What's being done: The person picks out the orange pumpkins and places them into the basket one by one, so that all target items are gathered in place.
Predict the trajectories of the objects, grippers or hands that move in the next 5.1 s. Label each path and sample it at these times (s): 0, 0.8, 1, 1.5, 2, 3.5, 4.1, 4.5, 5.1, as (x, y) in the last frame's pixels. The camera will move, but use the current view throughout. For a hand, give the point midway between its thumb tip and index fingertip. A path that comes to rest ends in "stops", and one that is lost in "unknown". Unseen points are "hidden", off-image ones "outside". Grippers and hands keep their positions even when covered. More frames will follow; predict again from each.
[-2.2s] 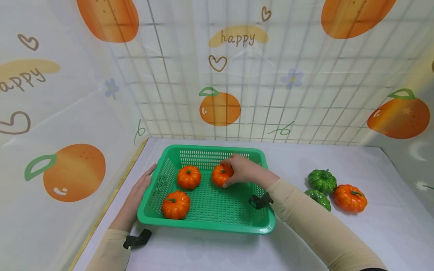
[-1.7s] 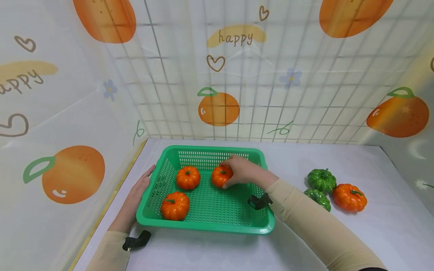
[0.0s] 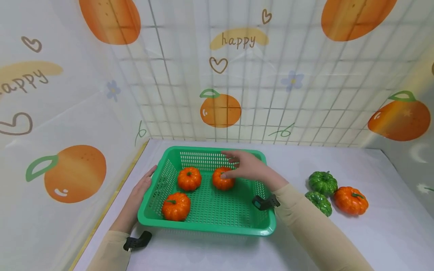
right hand: (220, 164) (242, 161) (251, 164) (276, 170) (298, 177) (373, 191) (355, 195) (353, 197) (359, 192)

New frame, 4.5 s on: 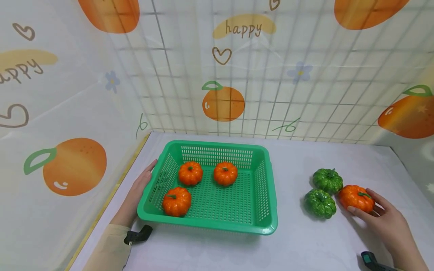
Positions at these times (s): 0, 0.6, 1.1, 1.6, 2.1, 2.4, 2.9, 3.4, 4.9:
large orange pumpkin: (357, 200) (361, 194) (346, 183) (323, 174) (301, 169) (285, 167) (262, 170) (247, 177) (227, 197)
right hand: (358, 196) (366, 190) (347, 180) (324, 172) (300, 166) (286, 165) (263, 168) (246, 175) (224, 196)

